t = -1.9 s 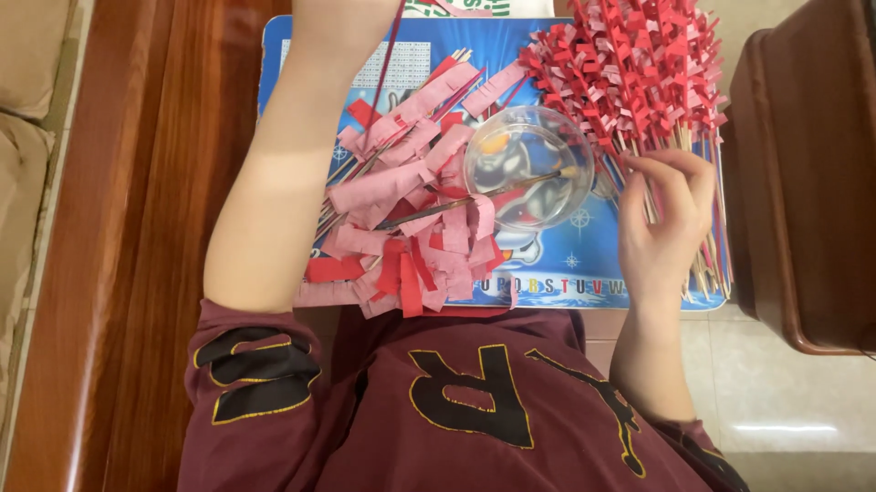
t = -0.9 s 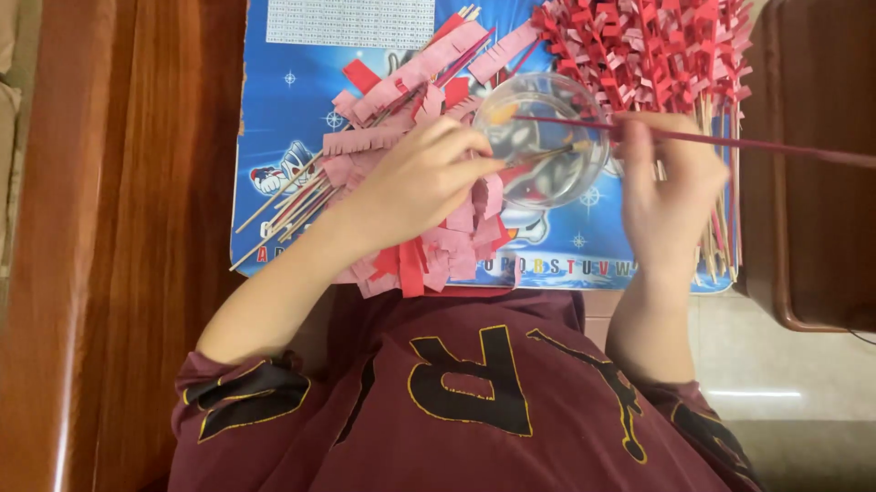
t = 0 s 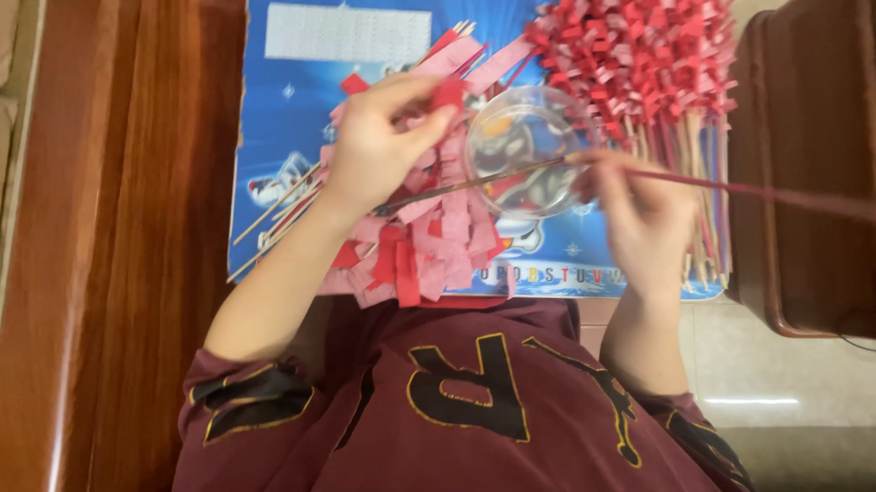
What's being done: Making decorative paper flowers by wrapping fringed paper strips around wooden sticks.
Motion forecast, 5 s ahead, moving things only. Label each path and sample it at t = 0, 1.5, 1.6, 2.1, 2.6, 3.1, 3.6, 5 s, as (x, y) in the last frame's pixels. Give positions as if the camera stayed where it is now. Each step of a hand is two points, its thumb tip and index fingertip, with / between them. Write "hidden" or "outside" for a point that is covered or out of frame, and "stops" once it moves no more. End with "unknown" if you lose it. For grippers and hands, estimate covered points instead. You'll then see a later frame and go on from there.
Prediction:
thin wooden stick, dyed red on one side: (712, 184) (698, 173) (688, 155) (681, 145) (674, 137) (684, 136) (766, 134) (594, 217)
red and pink fringed paper strip: (441, 109) (394, 227) (386, 237) (327, 113) (368, 67) (399, 86) (421, 121) (506, 266)
left hand: (449, 115)/(444, 86) (401, 176)/(403, 160) (399, 178)/(400, 159) (272, 43)/(296, 32) (329, 65)/(352, 47) (387, 97)/(393, 78) (421, 131)/(422, 104) (546, 221)/(527, 150)
right hand: (618, 156)/(599, 150) (620, 141)/(601, 136) (604, 133)/(586, 134) (641, 118)/(615, 128) (604, 125)/(578, 132) (720, 123)/(677, 141) (821, 155)/(772, 132) (548, 220)/(561, 202)

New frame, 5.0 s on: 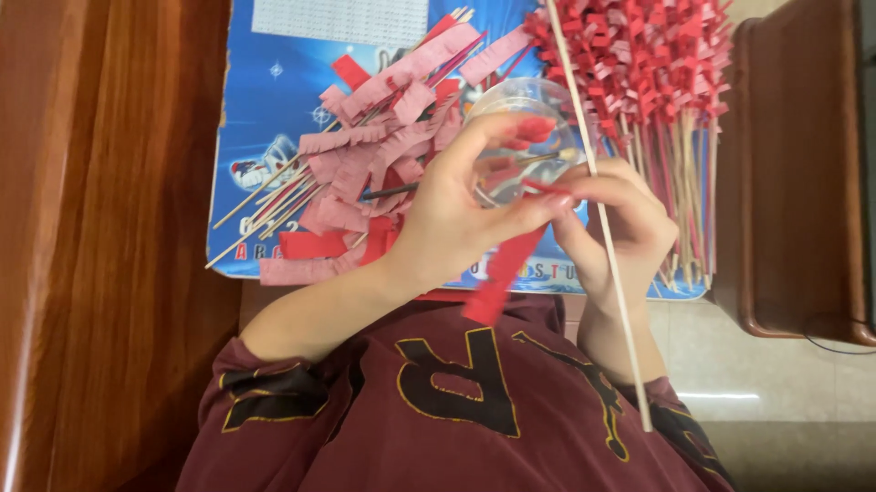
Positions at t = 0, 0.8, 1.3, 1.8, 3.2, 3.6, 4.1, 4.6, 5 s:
thin wooden stick, dyed red on one side: (600, 205) (588, 190) (659, 176) (571, 208) (627, 155) (615, 144) (608, 162) (590, 170) (585, 174)
red and pink fringed paper strip: (509, 253) (537, 271) (567, 225) (550, 204) (547, 100) (559, 94) (556, 113) (549, 77) (567, 51)
left hand: (554, 207)/(538, 133) (505, 143)/(548, 171) (485, 178)/(475, 250) (517, 124)/(541, 125) (553, 34)/(565, 6) (556, 47)/(566, 3) (567, 65)/(588, 30) (598, 79)/(595, 45) (621, 74)/(597, 59)
right hand: (552, 206)/(567, 189) (546, 266)/(559, 246) (603, 191)/(616, 178) (557, 275)/(563, 257) (624, 226)/(632, 182) (617, 217)/(616, 178) (610, 216)/(604, 178) (591, 217)/(586, 180) (583, 220)/(579, 182)

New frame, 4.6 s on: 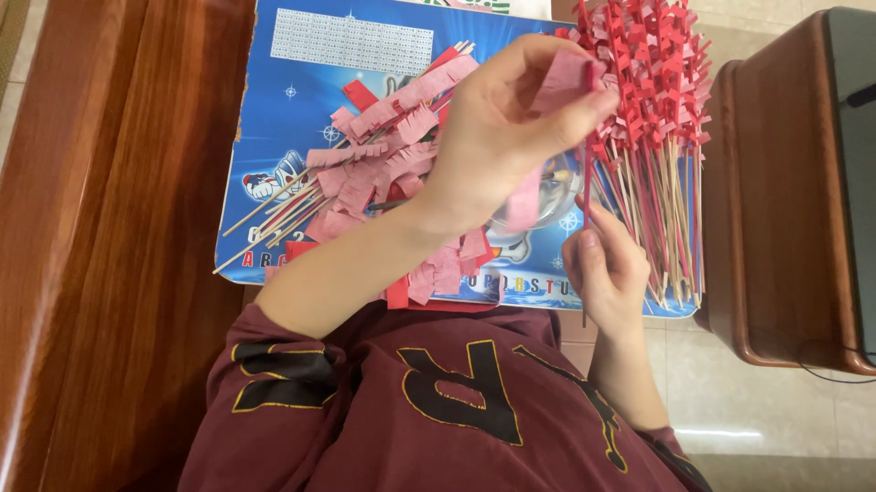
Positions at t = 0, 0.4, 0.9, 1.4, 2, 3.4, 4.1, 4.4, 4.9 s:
thin wooden stick, dyed red on one side: (587, 189) (583, 192) (600, 186) (600, 173) (607, 171) (580, 153) (559, 146) (557, 150) (565, 145)
red and pink fringed paper strip: (554, 102) (571, 81) (606, 66) (548, 160) (563, 151) (541, 140) (544, 100) (554, 106) (586, 108)
left hand: (597, 105)/(594, 77) (617, 102)/(597, 89) (611, 92)/(620, 71) (592, 78)/(606, 79) (588, 77)/(603, 62) (579, 69)/(586, 42) (550, 64)/(549, 55) (550, 74)/(554, 51) (568, 90)/(563, 70)
right hand: (586, 234)/(582, 200) (579, 237)/(575, 201) (589, 238)/(588, 200) (580, 240)/(595, 202) (591, 232)/(606, 197) (580, 232)/(582, 215) (575, 234)/(567, 213) (561, 241)/(564, 219) (568, 233)/(559, 213)

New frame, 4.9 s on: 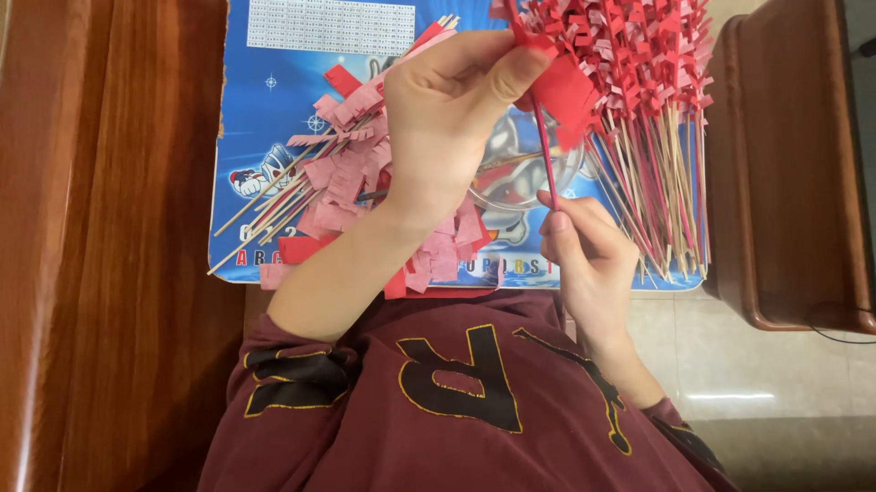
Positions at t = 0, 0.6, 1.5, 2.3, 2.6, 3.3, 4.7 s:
thin wooden stick, dyed red on one side: (541, 126) (544, 122) (544, 114) (556, 113) (556, 117) (545, 117) (532, 126)
red and pink fringed paper strip: (556, 85) (510, 113) (522, 90) (536, 88) (537, 92) (537, 92) (547, 101)
left hand: (533, 67)/(529, 45) (538, 72)/(552, 48) (530, 83)/outside (543, 99)/(526, 20) (545, 110)/(528, 15) (545, 122)/(535, 36) (532, 109)/(538, 89)

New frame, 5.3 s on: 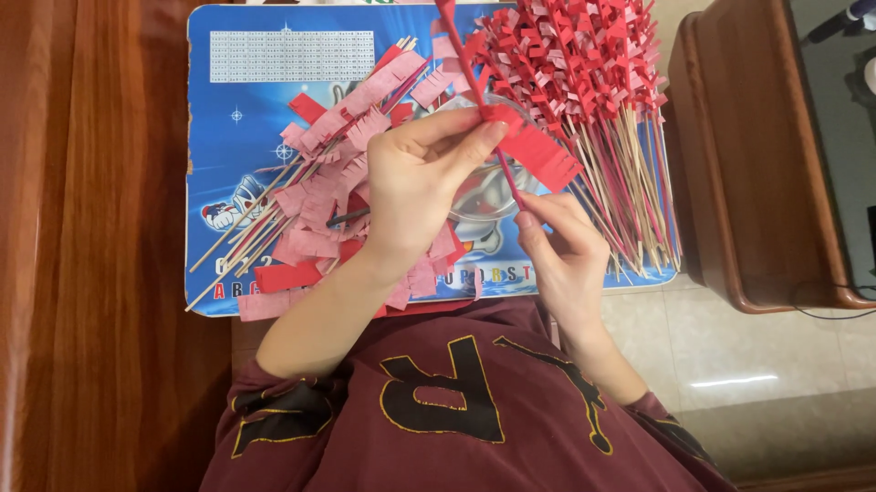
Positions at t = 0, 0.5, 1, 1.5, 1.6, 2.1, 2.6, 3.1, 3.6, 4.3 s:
thin wooden stick, dyed red on one side: (493, 137) (497, 140) (500, 136) (495, 135) (495, 135) (494, 135) (509, 135) (494, 132) (413, 150) (395, 145)
red and pink fringed paper strip: (504, 120) (504, 124) (508, 122) (498, 111) (497, 115) (489, 107) (497, 90) (472, 95) (372, 108) (355, 106)
left hand: (492, 132)/(496, 113) (496, 137)/(501, 121) (502, 144)/(510, 132) (500, 153)/(507, 137) (502, 155)/(508, 137) (506, 154)/(485, 124) (495, 153)/(503, 152) (497, 157)/(504, 141) (416, 154)/(405, 110) (392, 142)/(386, 103)
right hand: (521, 220)/(520, 194) (518, 223)/(523, 194) (520, 221)/(524, 194) (525, 226)/(516, 209) (525, 227)/(518, 208) (524, 220)/(527, 198) (533, 213)/(535, 189) (532, 202)/(538, 182) (530, 155)/(517, 118) (520, 139)/(503, 97)

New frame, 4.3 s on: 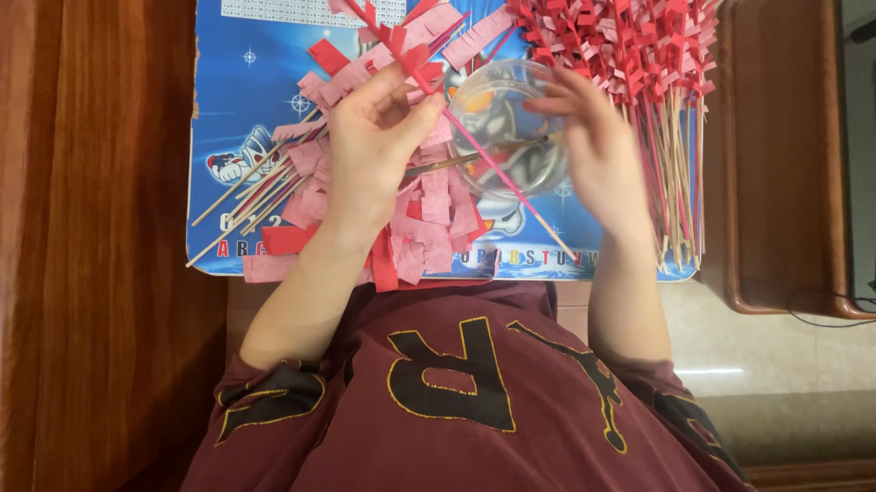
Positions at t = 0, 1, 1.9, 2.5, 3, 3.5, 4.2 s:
thin wooden stick, dyed red on one side: (441, 107) (493, 96) (514, 97) (510, 105) (516, 110) (519, 115) (515, 105)
red and pink fringed paper strip: (402, 57) (463, 48) (492, 50) (484, 59) (487, 62) (484, 72) (484, 64)
left hand: (438, 103)/(435, 59) (497, 106)/(451, 32) (512, 135)/(490, 50) (523, 137)/(504, 64) (522, 134)/(524, 108) (531, 150)/(541, 118) (518, 128)/(521, 103)
right hand: (571, 116)/(559, 67) (566, 179)/(556, 147) (545, 175)/(550, 164) (544, 173)/(554, 161) (551, 177)/(561, 144) (563, 177)/(575, 147) (560, 180)/(580, 153)

